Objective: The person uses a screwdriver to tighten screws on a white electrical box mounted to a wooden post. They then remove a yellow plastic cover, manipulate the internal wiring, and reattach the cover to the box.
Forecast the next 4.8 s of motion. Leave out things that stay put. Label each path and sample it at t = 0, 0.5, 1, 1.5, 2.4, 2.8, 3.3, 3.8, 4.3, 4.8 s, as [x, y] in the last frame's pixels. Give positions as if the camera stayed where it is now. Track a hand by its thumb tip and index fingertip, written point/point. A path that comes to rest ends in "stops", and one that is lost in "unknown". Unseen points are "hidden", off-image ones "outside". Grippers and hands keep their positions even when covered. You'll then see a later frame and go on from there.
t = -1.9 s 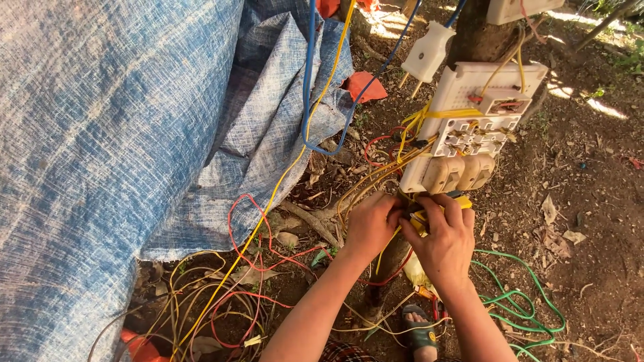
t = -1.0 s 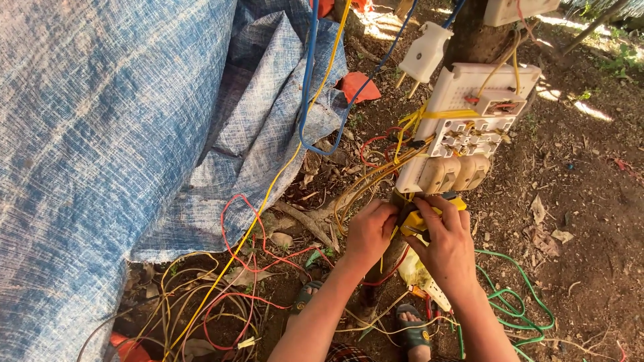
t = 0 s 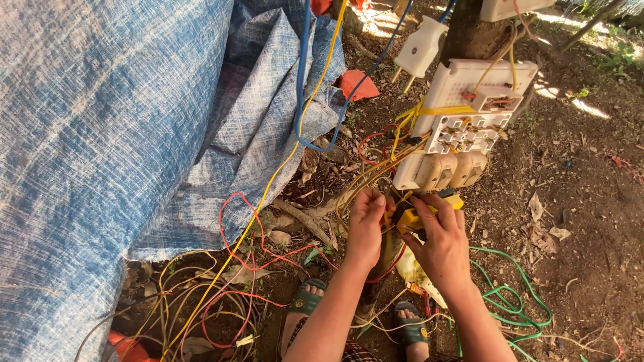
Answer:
black socket base: [437, 195] [436, 195] [437, 195] [441, 196] [430, 199] [428, 202] [430, 203] [435, 203] [437, 203] [430, 207]
black-handled screwdriver: hidden hidden hidden hidden [454, 246] [449, 231] [453, 231] [454, 232] [456, 232] [451, 235]
thin yellow wire: [393, 209] [390, 220] [402, 219] [387, 231] [395, 219] stops
left hand: [381, 195]/[383, 198] [391, 207]/[395, 206] [387, 215]/[390, 220] [341, 234]/[346, 241] [419, 220]/[403, 199] [420, 221]/[405, 200] [413, 231]/[422, 208] [424, 235]/[439, 213] [412, 227]/[436, 208] [400, 233]/[418, 208]
right hand: [404, 235]/[414, 200] [403, 235]/[412, 200] [405, 238]/[412, 202] [406, 237]/[420, 200] [454, 216]/[450, 207] [429, 234]/[445, 200] [431, 233]/[444, 204] [433, 236]/[446, 206] [433, 237]/[449, 207] [430, 242]/[443, 214]

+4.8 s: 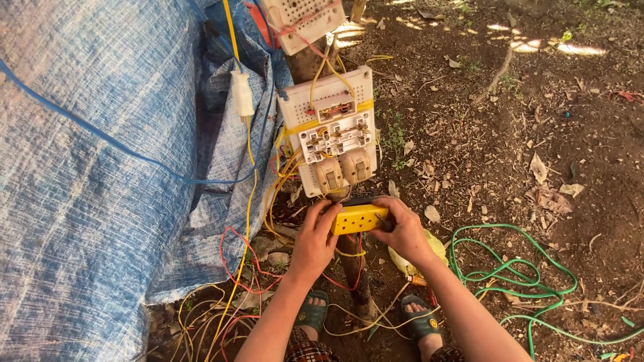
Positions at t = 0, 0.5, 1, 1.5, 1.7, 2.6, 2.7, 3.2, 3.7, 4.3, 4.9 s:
yellow plastic socket cover: [360, 218] [363, 238] [376, 234] [395, 226] [395, 226] [338, 146] [337, 146] [349, 161] [351, 202] [340, 149] [318, 158]
black socket base: [358, 203] [359, 222] [325, 258] [273, 279] [274, 289] hidden hidden hidden hidden hidden hidden
black-handled screwdriver: [387, 223] [397, 239] [414, 242] [431, 234] [431, 234] [388, 150] [387, 150] [399, 166] [418, 200] [404, 165] [438, 174]
left hand: [335, 233]/[339, 207] [340, 254]/[339, 225] [318, 279]/[304, 251] [269, 290]/[257, 280] [273, 296]/[263, 290] [322, 169]/[311, 132] [323, 163]/[312, 128] [339, 178]/[317, 152] [332, 215]/[309, 208] [321, 164]/[307, 142] [307, 178]/[275, 153]
right hand: [371, 235]/[375, 206] [378, 251]/[376, 219] [391, 258]/[386, 223] [405, 248]/[409, 213] [405, 247]/[412, 211] [356, 158]/[364, 123] [357, 158]/[363, 122] [367, 172]/[382, 136] [387, 213]/[390, 188] [372, 163]/[381, 138] [401, 165]/[412, 146]

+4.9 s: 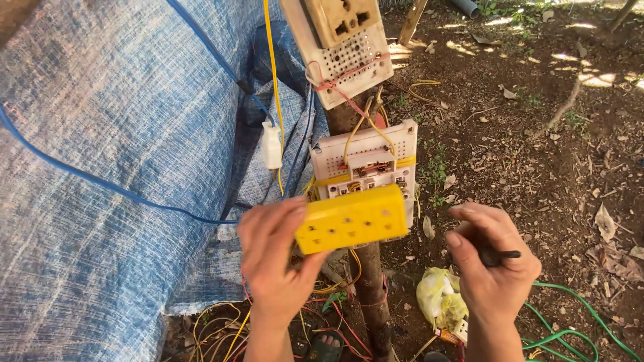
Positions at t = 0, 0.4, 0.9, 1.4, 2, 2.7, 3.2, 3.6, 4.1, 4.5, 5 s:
yellow plastic socket cover: [351, 219] [400, 237] [396, 230] [397, 232] [383, 201] [377, 200] [372, 196] stops
black-handled screwdriver: [495, 256] [471, 252] [479, 262] [462, 248] [437, 219] [437, 217] [430, 215] stops
left hand: [336, 239]/[303, 212] [374, 257]/[324, 188] [377, 249]/[381, 209] [375, 256]/[365, 211] [360, 222]/[341, 186] [356, 221]/[336, 189] [350, 216]/[332, 186] [358, 215]/[346, 189] [357, 213]/[347, 189] [358, 219]/[335, 185] [357, 219]/[333, 183]
right hand: [448, 236]/[465, 216] [430, 261]/[431, 230] [434, 263]/[461, 215] [420, 245]/[437, 208] [403, 215]/[423, 178] [401, 217]/[422, 179] [395, 212]/[416, 175] stops

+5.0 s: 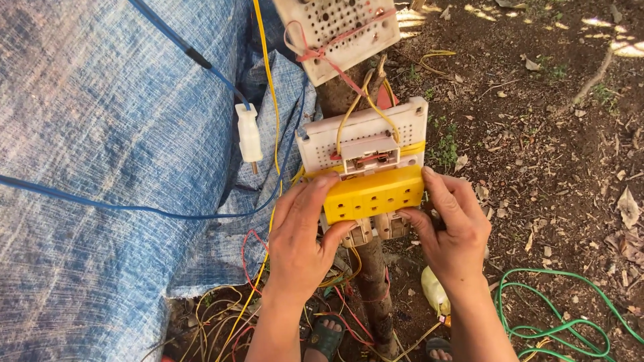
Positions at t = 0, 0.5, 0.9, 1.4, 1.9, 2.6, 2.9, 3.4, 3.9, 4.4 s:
yellow plastic socket cover: [373, 194] [375, 194] [376, 193] [379, 195] [386, 195] [376, 197] [378, 198] [382, 195] [384, 195] [386, 188]
black-handled screwdriver: [437, 217] [435, 220] [436, 221] [440, 220] [449, 219] [446, 229] [442, 236] [438, 228] [427, 241] [445, 228]
left hand: [356, 222]/[327, 182] [355, 220]/[340, 186] [357, 218]/[340, 181] [366, 221]/[343, 181] [367, 224]/[329, 185] [323, 222]/[265, 189] [330, 221]/[301, 184] [370, 228]/[314, 195] [360, 224]/[333, 182] [361, 220]/[342, 177]
right hand: [405, 210]/[429, 170] [408, 210]/[434, 173] [410, 206]/[432, 165] [411, 208]/[437, 169] [418, 207]/[452, 166] [427, 209]/[465, 170] [427, 208]/[462, 183] [417, 203]/[439, 177] [417, 203]/[425, 187] [414, 198]/[427, 180]

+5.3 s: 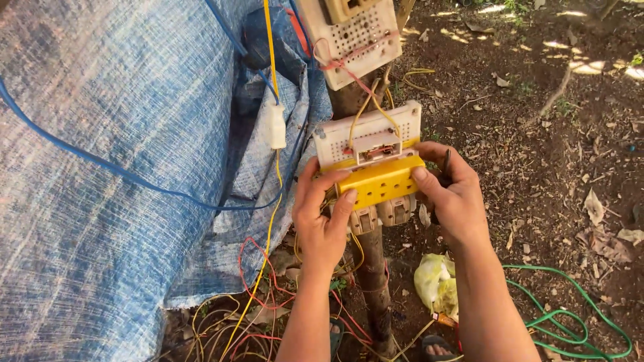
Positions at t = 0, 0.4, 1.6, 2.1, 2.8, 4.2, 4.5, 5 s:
black-handled screwdriver: [444, 171] [442, 178] [436, 173] [435, 174] [438, 187] [455, 242] [435, 221] [424, 208]
left hand: [349, 192]/[342, 172] [346, 184]/[347, 172] [349, 179]/[344, 167] [364, 184]/[351, 167] [371, 184]/[355, 162] [390, 190]/[379, 168] stops
right hand: [415, 169]/[415, 149] [418, 169]/[416, 153] [398, 182]/[405, 161] [411, 181]/[409, 177] [426, 180]/[424, 200] [460, 269]/[471, 240] [440, 237]/[441, 221] [426, 219]/[445, 200]

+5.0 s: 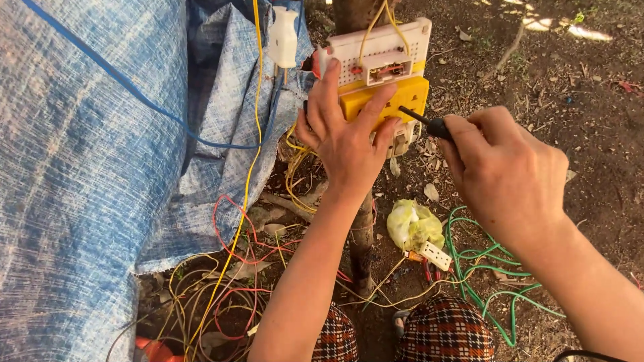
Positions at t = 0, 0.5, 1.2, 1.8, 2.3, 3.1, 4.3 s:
black-handled screwdriver: [435, 126] [427, 123] [434, 121] [417, 123] [426, 125] [428, 123] [431, 120]
right hand: [437, 137]/[455, 117] [449, 122]/[459, 146] [440, 139]/[464, 121] [445, 127]/[444, 125] [455, 137]/[465, 148] [454, 131]/[444, 115] [437, 129]/[435, 107]

